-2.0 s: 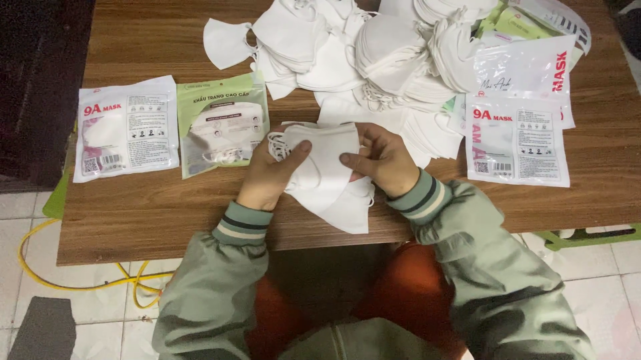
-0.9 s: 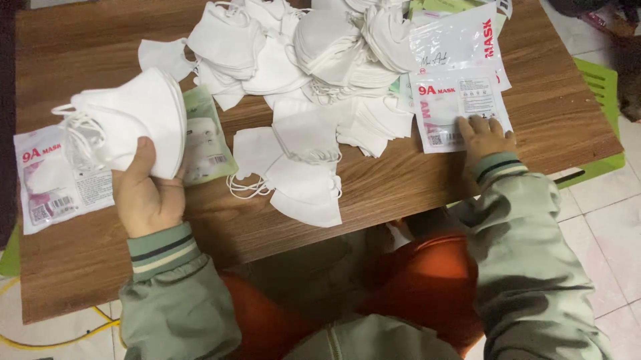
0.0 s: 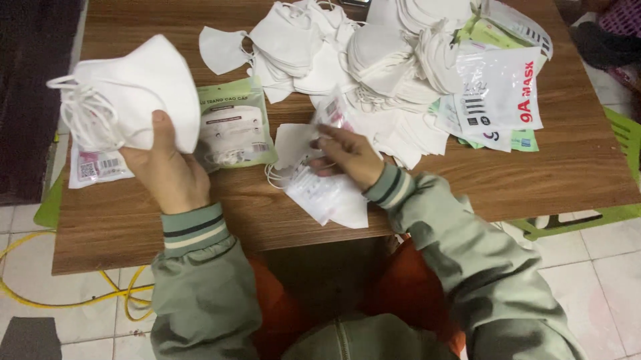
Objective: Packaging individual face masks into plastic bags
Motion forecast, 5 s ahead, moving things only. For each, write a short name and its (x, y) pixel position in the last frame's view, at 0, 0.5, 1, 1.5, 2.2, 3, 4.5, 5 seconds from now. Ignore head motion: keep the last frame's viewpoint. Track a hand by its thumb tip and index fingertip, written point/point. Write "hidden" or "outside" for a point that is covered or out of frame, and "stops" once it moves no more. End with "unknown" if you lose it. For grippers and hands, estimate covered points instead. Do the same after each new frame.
stack of white face masks: (132, 98) (339, 130) (400, 100) (399, 105) (394, 111) (390, 117) (329, 141) (333, 160)
white 9A MASK plastic bag: (322, 160) (319, 205) (320, 185) (332, 198) (267, 102) (279, 147) (308, 137) (342, 164)
left hand: (162, 113)/(117, 107) (337, 154)/(317, 134) (340, 174)/(336, 148) (300, 158)/(292, 148) (206, 117)/(202, 115) (325, 160)/(306, 133) (342, 164)/(337, 150) (391, 200)/(380, 178)
right hand: (323, 146)/(318, 125) (327, 132)/(331, 125) (390, 99)/(401, 85) (390, 104)/(398, 90) (383, 112)/(391, 95) (381, 116)/(389, 100) (335, 162)/(332, 151) (339, 155)/(336, 147)

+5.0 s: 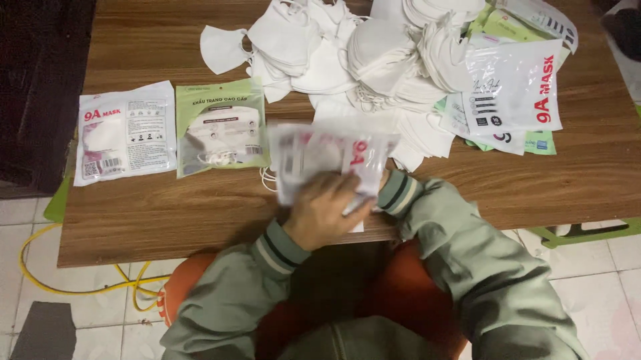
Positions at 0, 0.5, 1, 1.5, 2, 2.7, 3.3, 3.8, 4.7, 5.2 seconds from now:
white 9A MASK plastic bag: (329, 165) (330, 182) (310, 146) (228, 110) (121, 136) (124, 126) stops
stack of white face masks: hidden hidden hidden hidden hidden (296, 142) (296, 138) (266, 124) (276, 130) (279, 133)
left hand: (378, 204)/(367, 180) (319, 152)/(312, 148) (254, 122)/(247, 121) (246, 133)/(250, 110) (145, 173)/(146, 134) (288, 140)/(289, 122) (290, 133)/(292, 123) (241, 121)/(251, 121) (244, 117)/(251, 113) (250, 121)/(258, 118)
right hand: (332, 154)/(330, 146) (356, 144)/(351, 135) (347, 118)/(345, 120) (283, 94)/(275, 100) (350, 151)/(351, 137) (330, 155)/(334, 106) (344, 122)/(340, 113) (332, 138)/(330, 105) (337, 149)/(345, 123) (341, 132)/(338, 125)

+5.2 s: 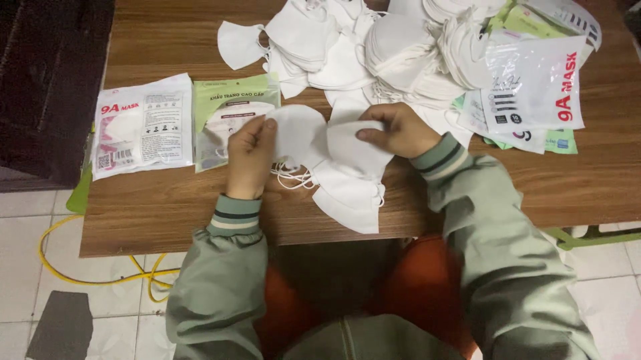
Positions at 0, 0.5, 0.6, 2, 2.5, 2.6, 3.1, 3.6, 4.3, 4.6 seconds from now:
stack of white face masks: (295, 135) (324, 156) (324, 156) (327, 158) (313, 146) (265, 120) (271, 123) (260, 119) (270, 126) (280, 134)
white face mask: (358, 148) (337, 158) (337, 159) (341, 161) hidden hidden hidden hidden hidden hidden
white face mask: hidden hidden hidden hidden hidden hidden (339, 165) (344, 141) (340, 150) (346, 131)
left hand: (267, 124)/(275, 120) (308, 136)/(316, 133) (310, 137)/(317, 134) (309, 137)/(319, 135) (291, 132)/(296, 122) (251, 120)/(253, 107) (233, 113)/(234, 102) (225, 113)/(226, 101) (239, 115)/(241, 106) (260, 121)/(264, 112)
right hand: (359, 135)/(357, 128) (333, 143)/(331, 136) (331, 143)/(331, 136) (339, 142)/(338, 137) (339, 139)/(342, 119) (354, 143)/(351, 127) (334, 187)/(320, 153) (342, 159)/(342, 137) (341, 154)/(337, 126) (355, 115)/(357, 110)

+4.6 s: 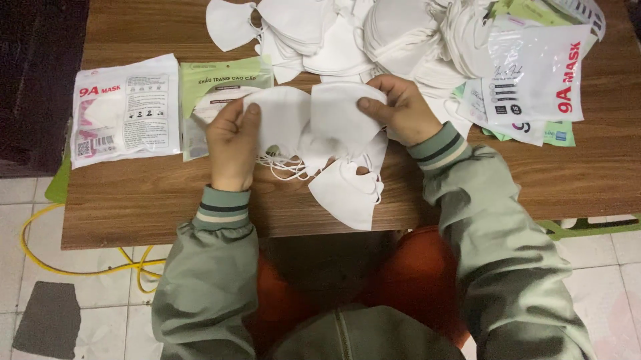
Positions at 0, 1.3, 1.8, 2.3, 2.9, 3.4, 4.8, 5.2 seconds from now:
stack of white face masks: (274, 120) (224, 95) (256, 109) (267, 114) (264, 111) (272, 115) (338, 167) (293, 131)
white face mask: (316, 150) (302, 141) (353, 114) (357, 112) hidden hidden hidden hidden
white face mask: (345, 197) (345, 197) (345, 197) (344, 207) (364, 120) (354, 116) hidden hidden
left hand: (253, 105)/(256, 96) (192, 99)/(185, 81) (223, 102)/(219, 85) (237, 109)/(240, 88) (235, 110)/(236, 90) (247, 112)/(250, 93) (335, 146)/(340, 143) (271, 115)/(270, 109)
right hand: (353, 101)/(355, 95) (312, 137)/(326, 105) (375, 116)/(380, 84) (334, 210)/(308, 176) (390, 104)/(404, 90) (375, 124)/(372, 84) (346, 143)/(342, 128) (371, 133)/(371, 107)

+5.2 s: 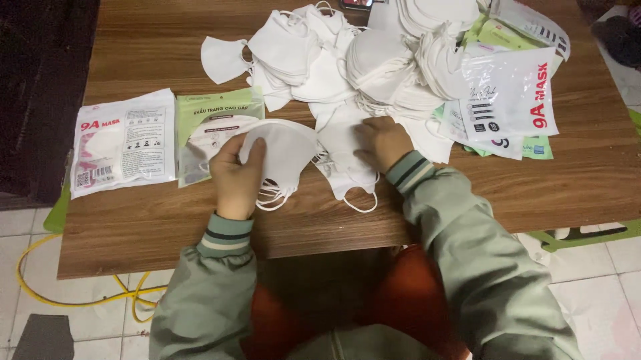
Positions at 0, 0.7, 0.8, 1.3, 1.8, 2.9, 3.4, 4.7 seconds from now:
stack of white face masks: (281, 153) (275, 151) (279, 151) (291, 155) (323, 191) (287, 156) (305, 162) (270, 146)
white face mask: (348, 138) (361, 137) (372, 137) (363, 142) (334, 191) hidden hidden hidden
white face mask: hidden hidden hidden hidden (381, 130) (379, 139) (341, 180) hidden
left hand: (260, 139)/(259, 134) (253, 137)/(256, 135) (257, 137)/(261, 137) (275, 143)/(280, 142) (320, 169)/(325, 171) (264, 140)/(270, 139) (295, 151)/(300, 149) (250, 134)/(252, 130)
right hand: (357, 152)/(356, 128) (379, 126)/(378, 108) (385, 127)/(387, 119) (364, 145)/(358, 138) (335, 174)/(335, 163) (390, 131)/(391, 101) (352, 162)/(347, 152) (358, 139)/(362, 106)

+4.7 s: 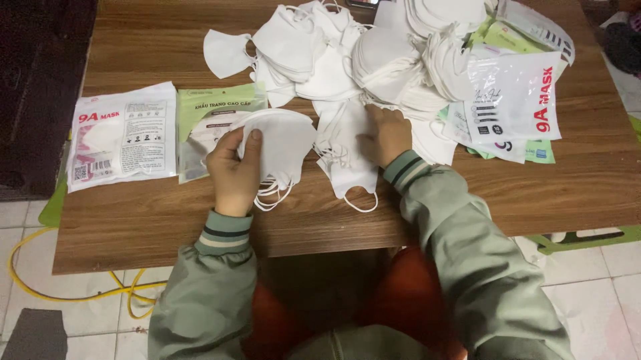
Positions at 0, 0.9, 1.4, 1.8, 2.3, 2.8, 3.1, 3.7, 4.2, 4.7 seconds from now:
stack of white face masks: (277, 145) (309, 165) (312, 169) (287, 149) (312, 167) (314, 171) (251, 140) (256, 131) (284, 143) (285, 143)
white face mask: hidden hidden (374, 111) (372, 126) (333, 173) (324, 172) hidden hidden hidden hidden
small bunch of white face masks: (343, 140) (343, 140) (343, 140) (343, 140) (343, 140) (343, 140) (343, 140) (333, 138) (393, 126) (405, 114)
left hand: (257, 132)/(259, 128) (295, 145)/(299, 142) (303, 154)/(299, 149) (272, 146)/(262, 129) (286, 151)/(282, 120) (297, 146)/(301, 145) (234, 128)/(237, 123) (218, 122)/(218, 119) (250, 128)/(249, 126) (255, 131)/(255, 127)
right hand: (363, 139)/(368, 107) (345, 150)/(341, 143) (356, 139)/(358, 123) (388, 126)/(395, 102) (345, 154)/(342, 147) (330, 154)/(328, 150) (350, 135)/(350, 118) (349, 130)/(350, 114) (392, 120)/(391, 102) (346, 171)/(346, 143)

